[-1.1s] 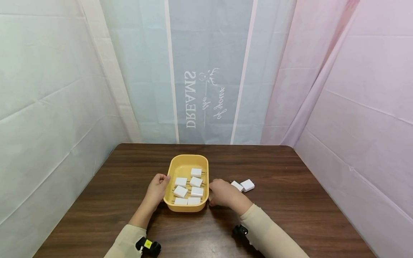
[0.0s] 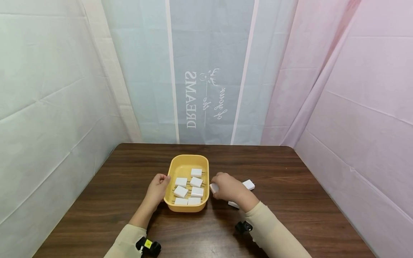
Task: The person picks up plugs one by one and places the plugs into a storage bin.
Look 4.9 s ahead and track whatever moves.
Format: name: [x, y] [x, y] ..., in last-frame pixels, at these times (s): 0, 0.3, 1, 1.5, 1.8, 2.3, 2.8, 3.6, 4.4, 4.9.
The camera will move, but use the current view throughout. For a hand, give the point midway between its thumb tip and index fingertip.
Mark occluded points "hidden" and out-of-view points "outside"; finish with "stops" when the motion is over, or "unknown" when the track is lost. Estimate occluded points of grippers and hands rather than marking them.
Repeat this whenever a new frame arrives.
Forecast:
white charger plug: [214, 188] [215, 186] [215, 178] [211, 172] [209, 170] [204, 166] [199, 167] [191, 169] [187, 169] [184, 171]
right hand: [217, 193] [218, 191] [219, 179] [214, 173] [211, 169] [206, 166] [201, 167] [194, 168] [189, 169] [188, 171]

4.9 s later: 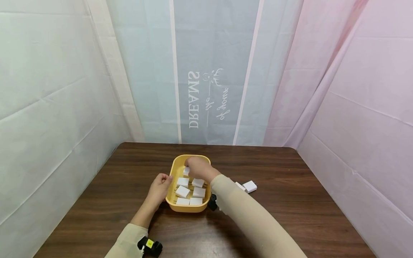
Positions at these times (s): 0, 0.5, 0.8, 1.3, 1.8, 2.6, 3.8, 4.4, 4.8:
right hand: [190, 172] [187, 173] [186, 173] [185, 173] [184, 174] [188, 173] [201, 177] [210, 180] [220, 184]

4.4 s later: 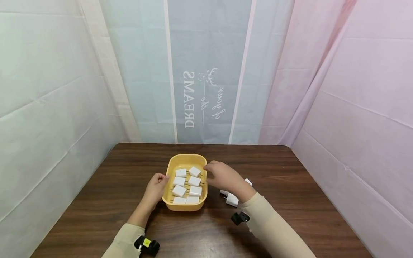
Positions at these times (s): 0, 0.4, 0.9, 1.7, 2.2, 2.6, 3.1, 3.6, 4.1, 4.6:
small white charger plug: [224, 193] [224, 193] [224, 193] [223, 189] [222, 189] [221, 191] [221, 190] [218, 183] [215, 179] [207, 172]
right hand: [206, 177] [215, 181] [220, 188] [225, 190] [226, 190] [226, 191] [227, 191] [221, 183] [218, 178] [210, 172]

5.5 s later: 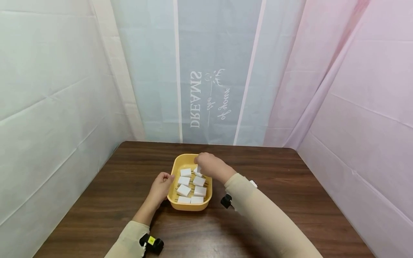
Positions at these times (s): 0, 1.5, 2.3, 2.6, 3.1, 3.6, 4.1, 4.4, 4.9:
small white charger plug: [199, 168] hidden hidden hidden hidden [188, 165] stops
right hand: [200, 168] [188, 159] [186, 164] [185, 165] [185, 165] [187, 162] [192, 160] [194, 161] [196, 164]

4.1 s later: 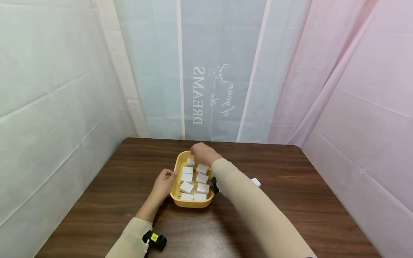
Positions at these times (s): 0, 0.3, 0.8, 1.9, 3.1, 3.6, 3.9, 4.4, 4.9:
right hand: [195, 157] [197, 158] [199, 161] [215, 173] [233, 194] [244, 203] [245, 203] stops

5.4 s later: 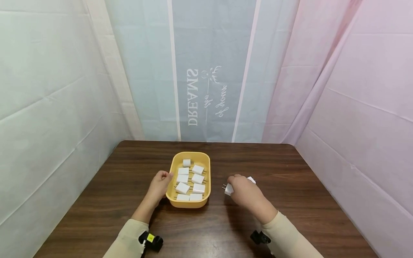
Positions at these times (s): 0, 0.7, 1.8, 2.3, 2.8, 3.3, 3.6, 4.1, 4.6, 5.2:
white charger plug: [229, 189] [220, 183] [204, 183] [199, 187] [196, 190] stops
right hand: [236, 192] [223, 184] [207, 184] [201, 189] [197, 192] stops

